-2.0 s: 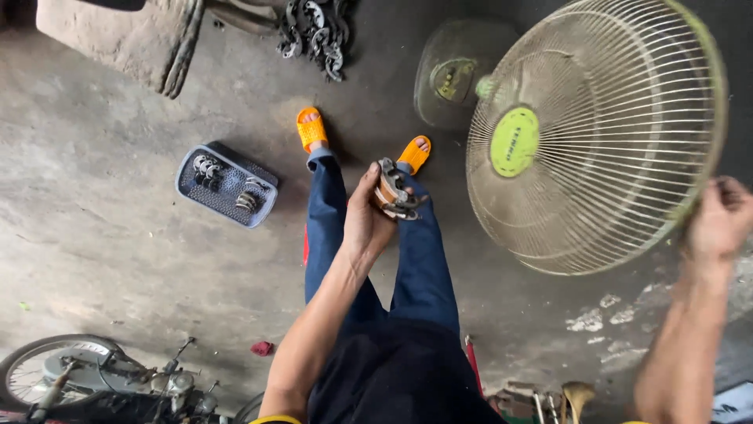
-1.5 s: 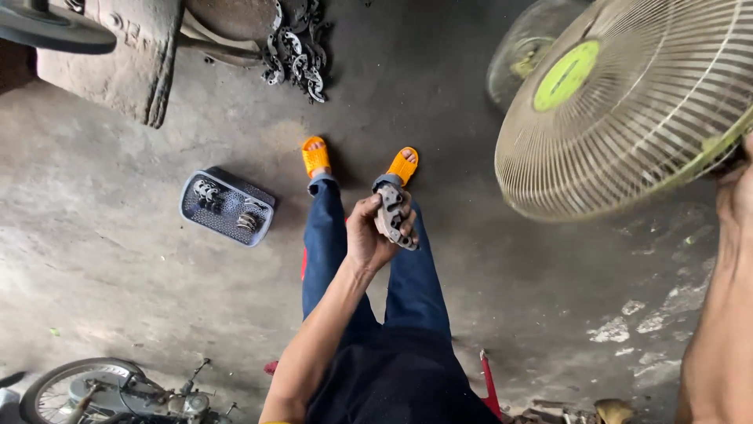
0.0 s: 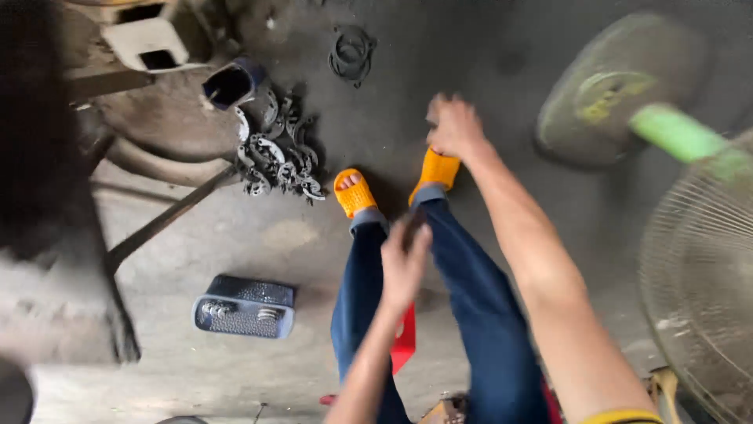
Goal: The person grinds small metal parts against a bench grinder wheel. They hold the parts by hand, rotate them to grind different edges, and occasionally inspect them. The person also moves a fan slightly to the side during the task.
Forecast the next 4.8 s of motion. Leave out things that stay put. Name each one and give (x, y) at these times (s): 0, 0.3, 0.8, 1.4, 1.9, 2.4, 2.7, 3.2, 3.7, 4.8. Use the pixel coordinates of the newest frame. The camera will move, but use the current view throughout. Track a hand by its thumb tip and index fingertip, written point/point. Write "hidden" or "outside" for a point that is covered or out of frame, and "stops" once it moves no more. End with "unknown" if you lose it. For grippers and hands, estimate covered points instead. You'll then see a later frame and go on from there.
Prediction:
bunch of curved metal clutch shoes: (425, 187) (430, 143) (437, 80) stops
wide flat metal ring with three lugs: (351, 54) (351, 54) (376, 68) (307, 272) (38, 261) hidden outside outside outside outside
left hand: (428, 229)/(420, 223) (434, 235)/(427, 222) (396, 234)/(394, 227) (266, 317)/(275, 297) (78, 266)/(111, 236) outside outside outside outside outside
right hand: (431, 138)/(431, 114) (404, 74)/(419, 49) (368, 83)/(377, 81) (349, 265)/(358, 252) (33, 287)/(64, 254) unknown

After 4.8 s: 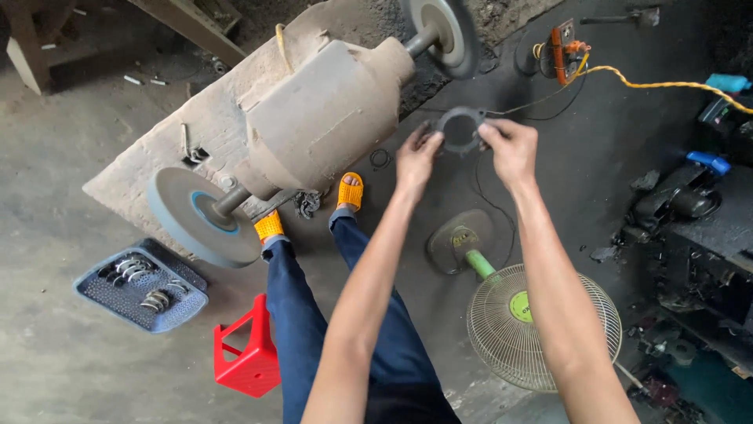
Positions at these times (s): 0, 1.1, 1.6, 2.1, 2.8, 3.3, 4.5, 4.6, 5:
wide flat metal ring with three lugs: (460, 130) (473, 97) (457, 136) (473, 100) (446, 122) (483, 98) (462, 125) (476, 118) (469, 103)
left hand: (446, 132)/(435, 128) (462, 108)/(463, 111) (444, 142)/(440, 137) (463, 109)/(464, 107) (434, 134)/(425, 131) (471, 110)/(470, 105) (446, 130)/(444, 127) (459, 120)/(452, 120) (455, 112)/(453, 116)
right hand: (482, 124)/(479, 123) (489, 96)/(487, 95) (476, 136)/(473, 133) (483, 102)/(483, 104) (457, 128)/(457, 131) (490, 104)/(487, 103) (475, 137)/(475, 132) (485, 132)/(487, 128) (481, 111)/(481, 108)

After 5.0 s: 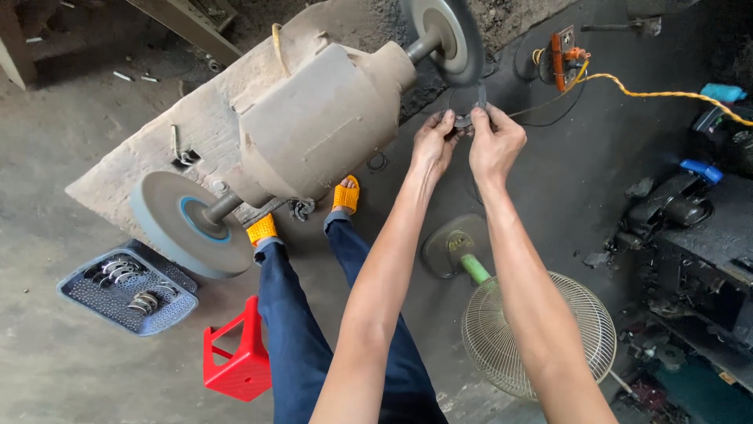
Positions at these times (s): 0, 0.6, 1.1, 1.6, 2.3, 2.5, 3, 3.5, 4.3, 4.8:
wide flat metal ring with three lugs: (467, 101) (471, 101) (442, 139) (476, 100) (468, 107) (443, 137) (480, 101) (470, 107) (477, 107) (469, 108)
left hand: (452, 111)/(451, 114) (457, 109)/(455, 112) (432, 145)/(426, 141) (464, 108)/(465, 106) (452, 119)/(450, 121) (433, 144)/(424, 141) (465, 117)/(464, 110) (462, 120)/(462, 116) (458, 112)/(457, 110) (451, 122)/(452, 124)
right hand: (480, 110)/(480, 107) (485, 105)/(485, 99) (460, 142)/(462, 134) (491, 95)/(490, 98) (476, 105)/(474, 107) (463, 135)/(462, 135) (493, 106)/(491, 106) (483, 98)/(482, 94) (492, 115)/(493, 112) (478, 102)/(476, 98)

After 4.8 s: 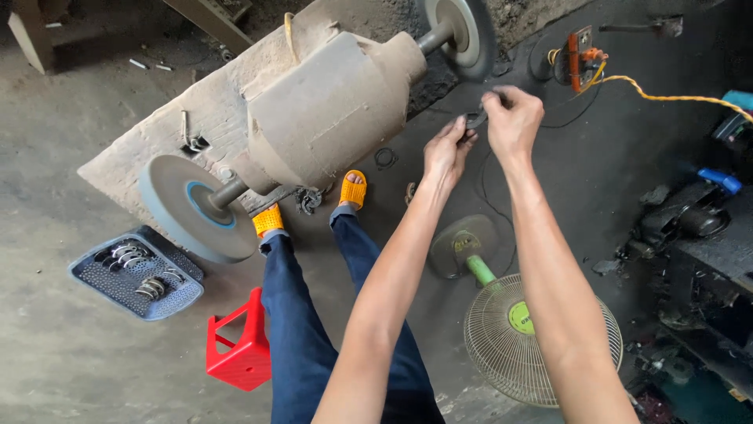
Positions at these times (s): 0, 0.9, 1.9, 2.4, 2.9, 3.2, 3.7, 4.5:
wide flat metal ring with three lugs: (481, 106) (469, 113) (482, 87) (456, 133) (473, 90) (450, 124) (487, 99) (460, 106)
left hand: (463, 120)/(463, 122) (459, 124)/(463, 123) (465, 99)/(467, 100) (443, 135)/(440, 130) (467, 94)/(455, 96) (439, 128)/(427, 126) (466, 103)/(463, 104) (448, 123)/(445, 123)
right hand: (491, 100)/(489, 95) (481, 112)/(482, 109) (498, 96)/(493, 98) (477, 132)/(475, 128) (485, 93)/(485, 92) (467, 128)/(464, 125) (495, 113)/(487, 120) (479, 117)/(474, 129)

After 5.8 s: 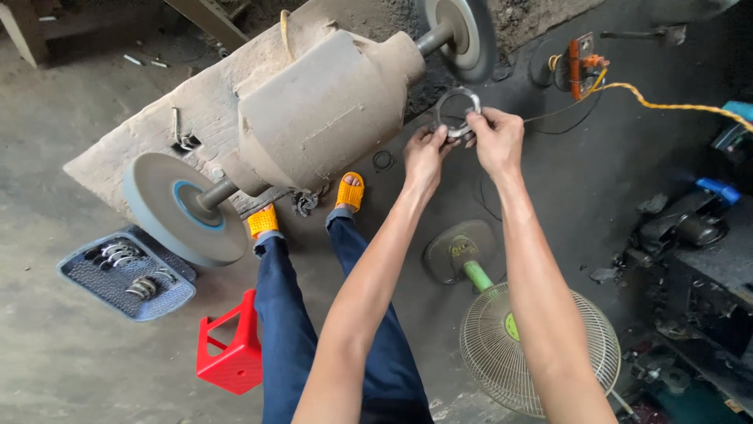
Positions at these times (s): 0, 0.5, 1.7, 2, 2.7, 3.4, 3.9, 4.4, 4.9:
wide flat metal ring with three lugs: (458, 113) (484, 112) (467, 113) (472, 91) (401, 215) (386, 190) hidden hidden hidden
thin metal ring: (384, 160) (384, 160) (384, 160) (384, 160) (384, 160) (384, 161) (427, 201) (442, 189) (466, 112)
left hand: (446, 127)/(442, 125) (469, 118)/(468, 114) (452, 127)/(451, 125) (463, 111)/(461, 107) (328, 262)/(325, 256) (350, 237)/(350, 236) (344, 251)/(344, 252) (410, 181)/(410, 178) (432, 119)/(430, 119)
right hand: (475, 116)/(469, 126) (492, 127)/(490, 125) (490, 125)/(486, 124) (492, 102)/(482, 117) (395, 220)/(400, 218) (380, 155)/(387, 154) (409, 190)/(413, 194) (465, 203)/(466, 199) (463, 126)/(460, 126)

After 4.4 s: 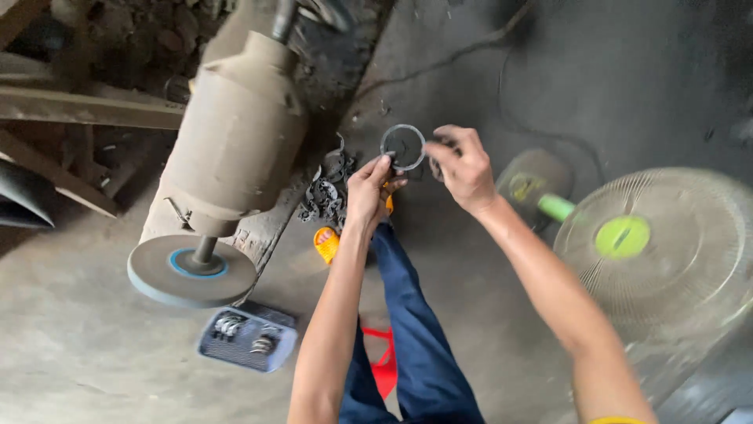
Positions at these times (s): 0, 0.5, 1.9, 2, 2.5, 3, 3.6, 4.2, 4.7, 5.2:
thin metal ring: (402, 147) (383, 66) (382, 80) (383, 68) (370, 51) (351, 77) (379, 46) (372, 27) (376, 85) (380, 23)
left hand: (387, 155)/(391, 153) (382, 89)/(384, 89) (382, 93)/(385, 95) (388, 85)/(391, 87) (394, 63)/(398, 62) (371, 98)/(384, 99) (390, 68)/(396, 69) (397, 47)/(401, 46) (381, 101)/(386, 104) (398, 51)/(401, 52)
right hand: (431, 148)/(430, 143) (401, 78)/(402, 78) (413, 79)/(420, 78) (415, 80)/(419, 81) (386, 37)/(384, 39) (394, 72)/(395, 71) (410, 59)/(412, 58) (398, 23)/(396, 23) (409, 78)/(411, 75) (401, 34)/(401, 36)

